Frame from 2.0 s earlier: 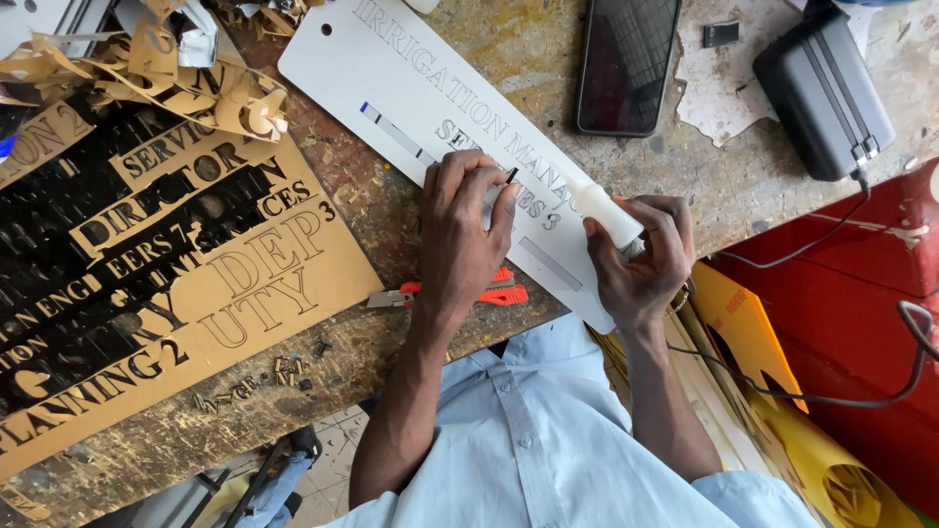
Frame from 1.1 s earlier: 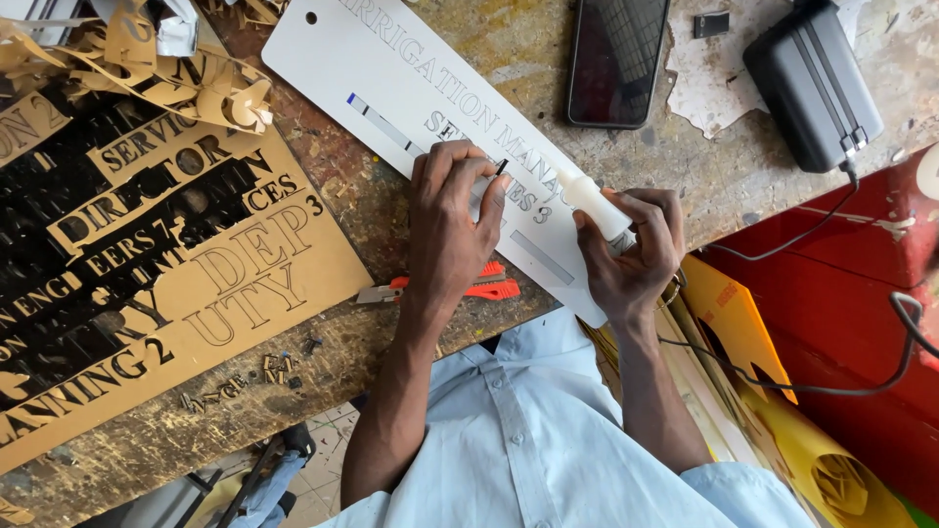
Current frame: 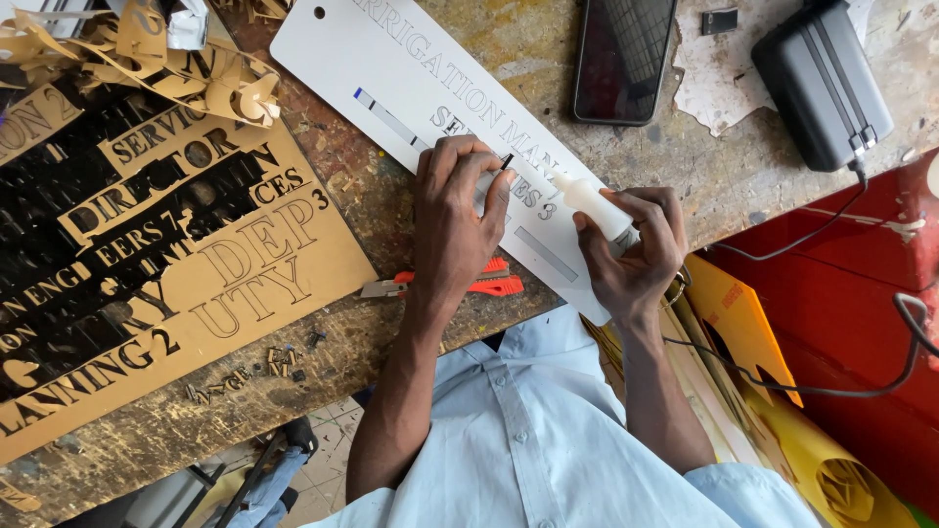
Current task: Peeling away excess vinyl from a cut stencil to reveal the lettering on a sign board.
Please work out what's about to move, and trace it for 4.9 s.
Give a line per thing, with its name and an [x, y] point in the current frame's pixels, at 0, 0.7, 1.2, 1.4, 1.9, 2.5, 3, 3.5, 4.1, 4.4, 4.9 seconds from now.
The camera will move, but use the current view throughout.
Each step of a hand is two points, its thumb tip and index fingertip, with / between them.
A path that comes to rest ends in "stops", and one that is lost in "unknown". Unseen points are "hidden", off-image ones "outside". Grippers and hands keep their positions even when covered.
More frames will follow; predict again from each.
white glue bottle with thin nozzle: [597, 210] [595, 206] [591, 205] [591, 204] [592, 200] [594, 191] [593, 191] [588, 197] [585, 196] [589, 192] [592, 187]
right hand: [582, 209]/[605, 189] [577, 204]/[604, 183] [574, 204]/[599, 185] [575, 203]/[597, 186] [578, 198]/[597, 178] [578, 190]/[604, 168] [575, 189]/[600, 169] [571, 195]/[593, 174] [569, 196]/[589, 175] [575, 193]/[596, 171] [578, 188]/[601, 166]

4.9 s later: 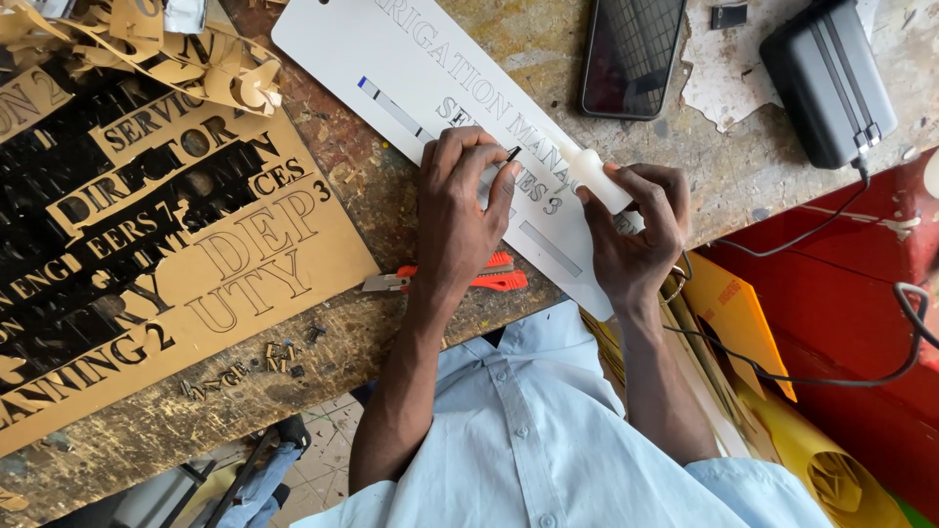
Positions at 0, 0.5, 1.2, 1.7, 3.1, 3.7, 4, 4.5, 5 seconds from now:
white glue bottle with thin nozzle: [600, 180] [617, 178] [556, 18] stops
small black letter piece: [514, 153] [513, 153] [509, 150] [513, 146] [527, 132] stops
left hand: [516, 163]/[507, 165] [514, 163]/[506, 163] [509, 160]/[501, 156] [510, 155]/[501, 153] [515, 145]/[516, 141] [522, 157]/[515, 148] stops
right hand: [585, 181]/[609, 160] [601, 184]/[632, 161] [538, 40]/outside [539, 139]/[535, 129] [549, 132]/[538, 132] [546, 131]/[536, 134] [547, 131]/[538, 135] [546, 131]/[538, 132] [583, 124]/[570, 108]

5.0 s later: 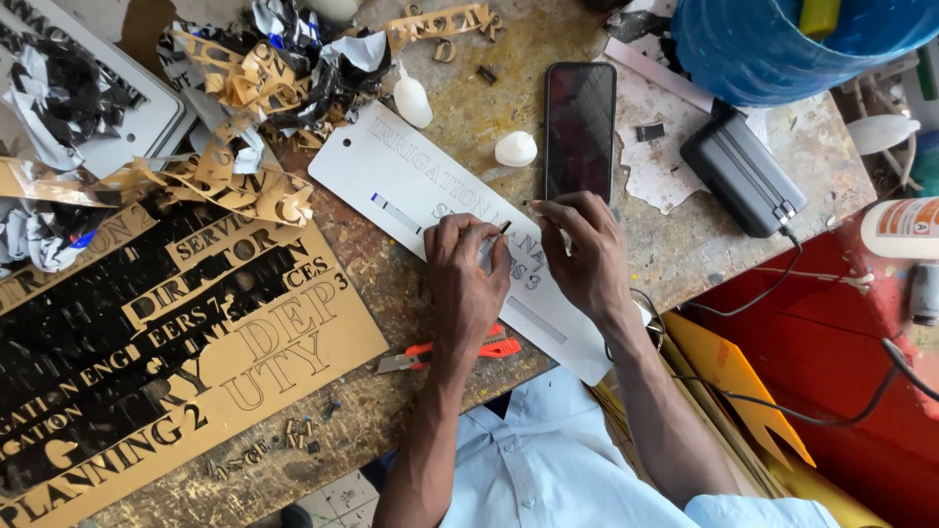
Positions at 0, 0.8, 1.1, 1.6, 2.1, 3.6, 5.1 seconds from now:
right hand: [547, 216]/[534, 206] [533, 234]/[512, 224] stops

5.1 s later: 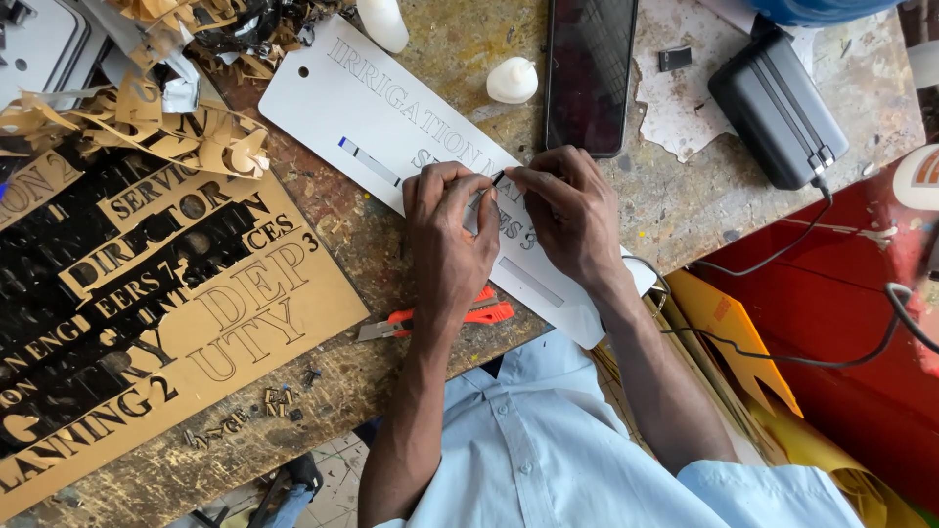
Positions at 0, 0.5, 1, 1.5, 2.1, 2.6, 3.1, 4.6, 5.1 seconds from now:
left hand: [489, 190]/[490, 188] [495, 194]/[491, 187] [493, 191]/[490, 188] [488, 191]/[489, 185] [486, 165]/[490, 164] [483, 160]/[487, 164] [485, 159]/[488, 165] [243, 411]/[242, 399] [332, 359]/[333, 351]
right hand: [528, 182]/[507, 179] [526, 181]/[507, 174] [525, 182]/[505, 174] [527, 181]/[503, 173] [523, 176]/[502, 166] [523, 178]/[501, 169] [524, 179]/[499, 168] [412, 277]/[388, 278] [437, 291]/[426, 285]

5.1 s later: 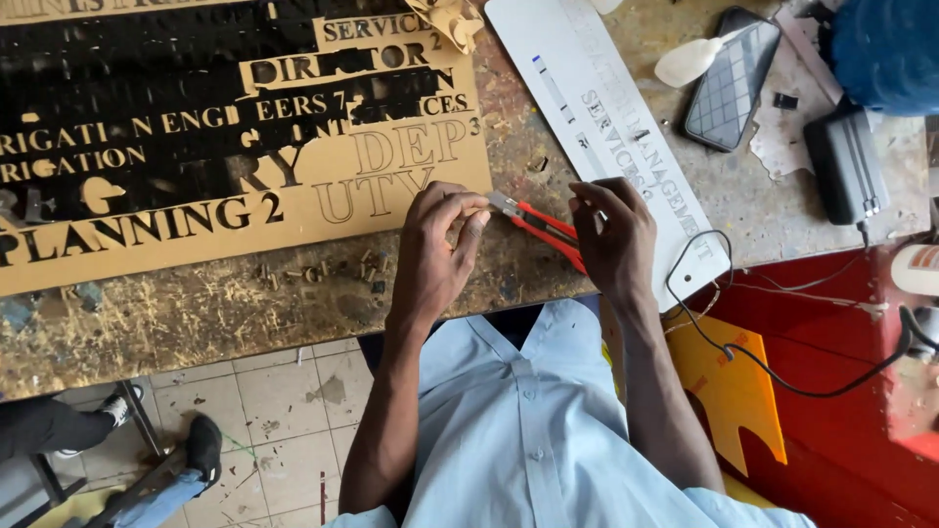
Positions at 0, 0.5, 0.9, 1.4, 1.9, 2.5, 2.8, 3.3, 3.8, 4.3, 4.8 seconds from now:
small black letter piece: hidden hidden hidden [607, 168] [635, 124] [635, 127] [637, 125] stops
left hand: [485, 211]/[486, 206] [517, 192]/[517, 182] [568, 185]/[584, 162] [599, 175]/[608, 160] [622, 126]/[631, 115] [621, 127]/[631, 118] [622, 126]/[633, 116] [624, 124]/[644, 113] [628, 123]/[644, 115] stops
right hand: [574, 198]/[570, 187] [544, 176]/[551, 161] [581, 181]/[581, 161] [617, 177]/[614, 158] [698, 110]/[699, 97] [685, 140]/[680, 133] [679, 135]/[674, 127] stops

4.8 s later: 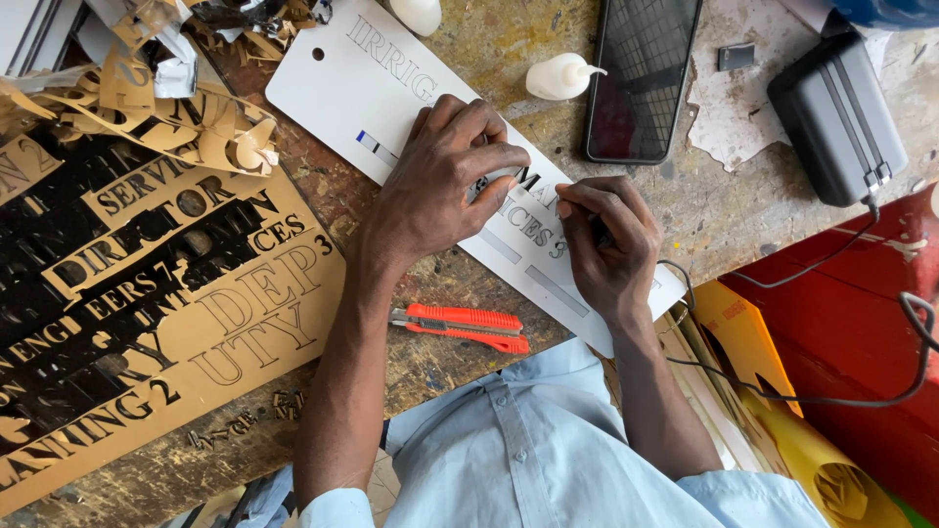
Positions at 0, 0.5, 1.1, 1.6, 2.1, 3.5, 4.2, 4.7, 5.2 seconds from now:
left hand: [514, 184]/[523, 162] [516, 183]/[522, 163] [516, 185]/[524, 161] [507, 184]/[526, 153] [508, 182]/[525, 157] [507, 180]/[524, 156] [501, 178]/[521, 152] [489, 193]/[512, 145] [415, 333]/[412, 300]
right hand: [563, 199]/[559, 192] [564, 199]/[559, 192] [544, 204]/[528, 180] [540, 206]/[526, 178] [541, 203]/[522, 181] [537, 201]/[536, 171] [540, 199]/[532, 173] [548, 209]/[547, 175] [530, 250]/[525, 219]

